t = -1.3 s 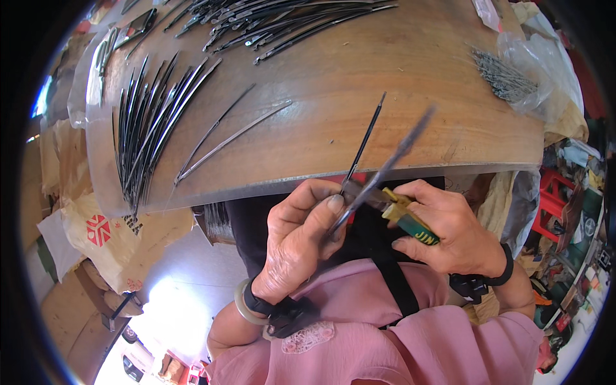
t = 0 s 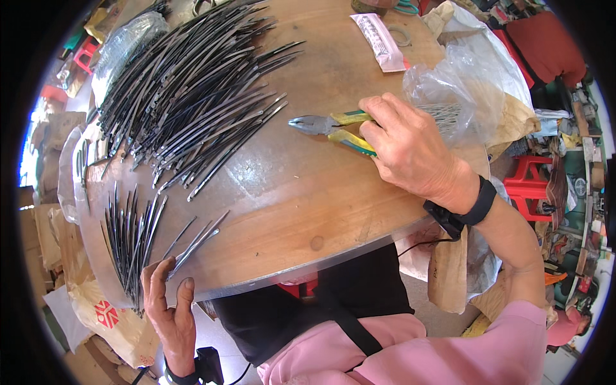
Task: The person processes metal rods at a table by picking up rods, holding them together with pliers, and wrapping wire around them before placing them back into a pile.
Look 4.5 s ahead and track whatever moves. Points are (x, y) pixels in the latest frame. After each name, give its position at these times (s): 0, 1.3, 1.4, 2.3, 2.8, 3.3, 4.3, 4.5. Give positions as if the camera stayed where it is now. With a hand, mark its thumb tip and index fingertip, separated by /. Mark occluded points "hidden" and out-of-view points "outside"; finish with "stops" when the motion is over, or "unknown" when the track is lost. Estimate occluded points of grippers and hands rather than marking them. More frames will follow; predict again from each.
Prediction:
yellow and green handled pliers: (339, 128) (410, 196) (415, 195) (464, 213) (333, 261) (326, 279) (342, 283) (321, 293)
hinged metal rod pair: hidden (322, 221) (297, 235) (243, 249) (284, 245) (282, 263) (354, 298) (324, 317)
thin silver wire: hidden (344, 273) (352, 276) (358, 286) (329, 295) (312, 325) hidden hidden
left hand: (182, 281)/(171, 264) (305, 248)/(316, 242) (280, 245)/(300, 235) (307, 309)/(308, 295) (318, 319)/(322, 310) (302, 310)/(314, 295) (297, 292)/(300, 287) (275, 304)/(278, 298)
right hand: (380, 142)/(379, 137) (410, 234)/(404, 223) (420, 228)/(410, 218) (419, 271)/(423, 249) (368, 278)/(363, 265) (371, 290)/(358, 278) (360, 308)/(354, 287) (344, 316)/(336, 295)

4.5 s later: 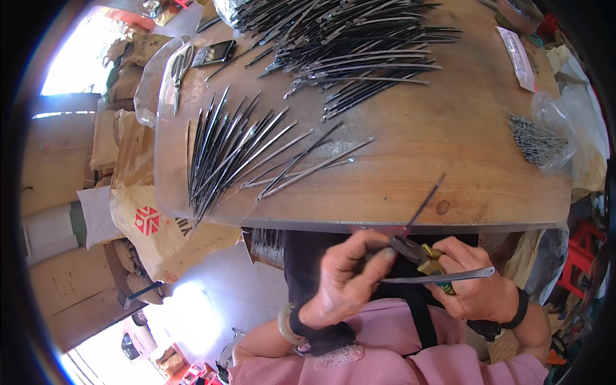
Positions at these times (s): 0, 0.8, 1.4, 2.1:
yellow and green handled pliers: (424, 259) (490, 176) (537, 130) hidden
hinged metal rod pair: (316, 168) (291, 140) hidden hidden
hinged metal rod pair: (433, 278) (262, 132) hidden hidden
hinged metal rod pair: hidden hidden (368, 77) (408, 163)
left hand: (389, 252)/(394, 246) (270, 170)/(258, 150) (324, 105)/(325, 97) (368, 222)/(372, 196)
right hand: (433, 289)/(438, 265) (473, 212)/(475, 204) (538, 158)/(540, 146) (586, 211)/(590, 196)

